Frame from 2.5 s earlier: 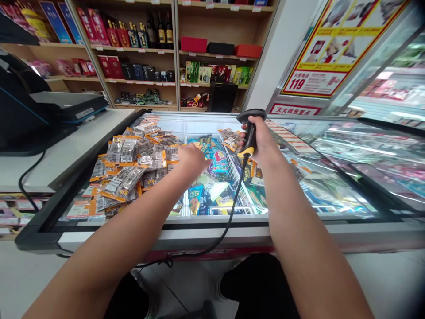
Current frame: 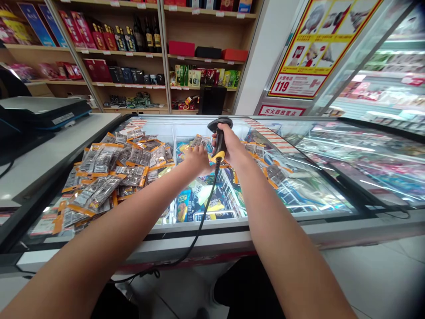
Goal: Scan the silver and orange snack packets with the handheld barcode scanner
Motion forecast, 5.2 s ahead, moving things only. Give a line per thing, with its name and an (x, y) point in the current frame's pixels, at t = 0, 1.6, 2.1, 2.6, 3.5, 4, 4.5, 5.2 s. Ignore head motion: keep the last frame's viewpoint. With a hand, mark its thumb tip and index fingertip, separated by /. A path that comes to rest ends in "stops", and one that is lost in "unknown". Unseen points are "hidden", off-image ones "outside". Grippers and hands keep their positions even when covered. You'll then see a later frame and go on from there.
black and yellow barcode scanner: (220, 137) (226, 138) (250, 126) (244, 126) (222, 149) (218, 153) (226, 140) (222, 146)
silver and orange snack packet: (198, 143) (160, 151) hidden hidden hidden hidden hidden hidden
silver and orange snack packet: hidden hidden hidden hidden (187, 150) (181, 148) (162, 149) hidden
left hand: (215, 166)/(206, 150) (202, 164)/(184, 155) (234, 144)/(230, 132) unknown
right hand: (218, 125)/(214, 134) (222, 123)/(219, 133) (254, 106)/(241, 120) (248, 106)/(237, 119) (212, 138)/(214, 148) (209, 144)/(210, 156) (222, 129)/(218, 138) (214, 134)/(213, 144)

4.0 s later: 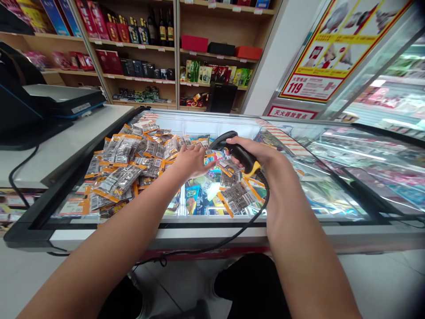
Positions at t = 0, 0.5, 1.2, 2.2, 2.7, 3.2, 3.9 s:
black and yellow barcode scanner: (236, 151) (243, 138) (239, 143) (238, 141) (234, 148) (234, 152) (242, 140)
silver and orange snack packet: (197, 144) (178, 143) hidden hidden hidden hidden hidden
silver and orange snack packet: (229, 175) (229, 175) (229, 175) (229, 175) (208, 151) (202, 148) (179, 143)
left hand: (218, 161)/(205, 154) (220, 160)/(201, 155) (232, 173)/(215, 152) (224, 167)/(210, 154) (209, 161)/(208, 150) (202, 156)/(201, 146) (208, 158)/(212, 151)
right hand: (227, 141)/(227, 153) (240, 127)/(236, 136) (232, 131)/(230, 142) (233, 127)/(229, 134) (225, 135)/(225, 147) (222, 141)/(224, 147) (237, 125)/(234, 134)

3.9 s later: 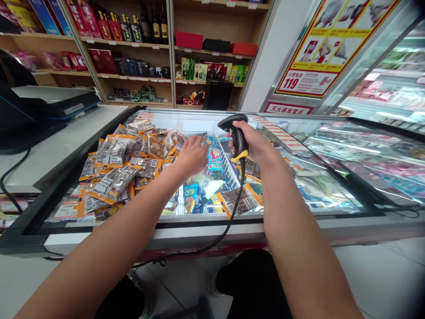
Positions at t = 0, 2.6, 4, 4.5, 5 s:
black and yellow barcode scanner: (238, 136) hidden (225, 146) (225, 146) (238, 146)
silver and orange snack packet: (238, 201) hidden (194, 149) (194, 149) (188, 145)
left hand: (204, 156)/(208, 149) (203, 157)/(195, 148) (229, 182)/(213, 156) (229, 181)/(213, 155) (219, 168)/(198, 152)

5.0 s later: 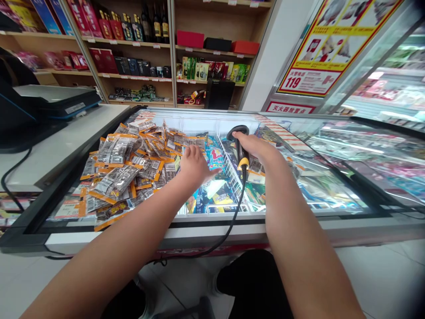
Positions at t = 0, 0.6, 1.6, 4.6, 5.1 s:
black and yellow barcode scanner: (240, 146) (232, 143) (233, 148) (239, 151) (240, 150)
silver and orange snack packet: hidden (214, 147) (197, 142) (202, 142) (203, 142)
left hand: (221, 168)/(200, 152) (225, 170)/(217, 152) (219, 166)/(208, 146) (229, 170)/(220, 153) (230, 169)/(220, 153)
right hand: (231, 133)/(236, 145) (226, 128)/(224, 140) (220, 136)/(221, 146) (225, 136)/(229, 149) (227, 134)/(231, 147)

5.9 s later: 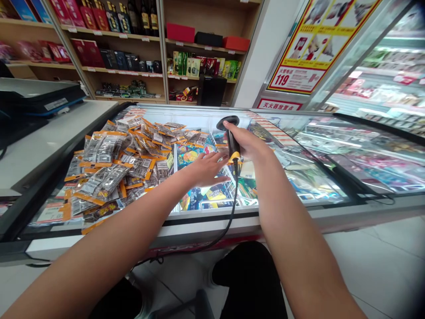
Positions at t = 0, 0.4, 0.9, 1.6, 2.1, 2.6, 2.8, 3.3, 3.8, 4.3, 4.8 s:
black and yellow barcode scanner: (232, 137) (231, 143) (232, 145) (235, 145) (238, 146) (241, 141) (230, 136) (246, 151) (245, 164) (282, 175) (248, 150)
silver and orange snack packet: hidden (200, 141) (200, 140) (199, 139) (199, 138) (191, 137) (193, 136) hidden hidden hidden hidden
silver and orange snack packet: hidden hidden hidden hidden hidden hidden hidden (212, 142) (207, 141) (207, 142) (223, 151)
left hand: (231, 178)/(230, 160) (219, 163)/(210, 146) unknown
right hand: (224, 120)/(223, 135) (220, 128)/(222, 142) (221, 131)/(224, 145) (221, 131)/(225, 145) (222, 127)/(228, 146) (230, 129)/(236, 139) (224, 118)/(222, 137) (237, 142)/(239, 148) (238, 155)/(240, 162) (275, 159)/(269, 171) (245, 136)/(241, 146)

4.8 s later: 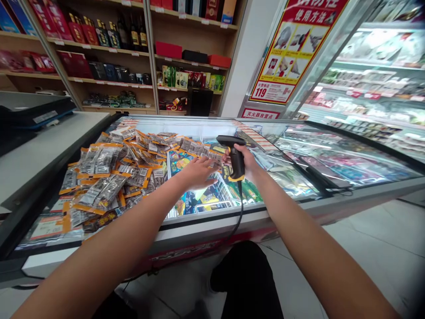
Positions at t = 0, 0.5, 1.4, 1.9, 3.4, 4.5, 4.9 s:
black and yellow barcode scanner: (235, 156) (237, 162) (236, 163) (224, 162) (224, 166) stops
left hand: (218, 181)/(221, 169) (226, 183)/(222, 167) (225, 182)/(222, 167) (202, 172)/(204, 175) (104, 189)/(89, 161) (89, 189)/(85, 172) (99, 211)/(107, 209)
right hand: (232, 144)/(229, 153) (229, 152)/(230, 163) (231, 153)/(230, 162) (216, 171)/(226, 166) (183, 159)/(193, 143) (159, 159)/(160, 156) (216, 176)/(227, 161)

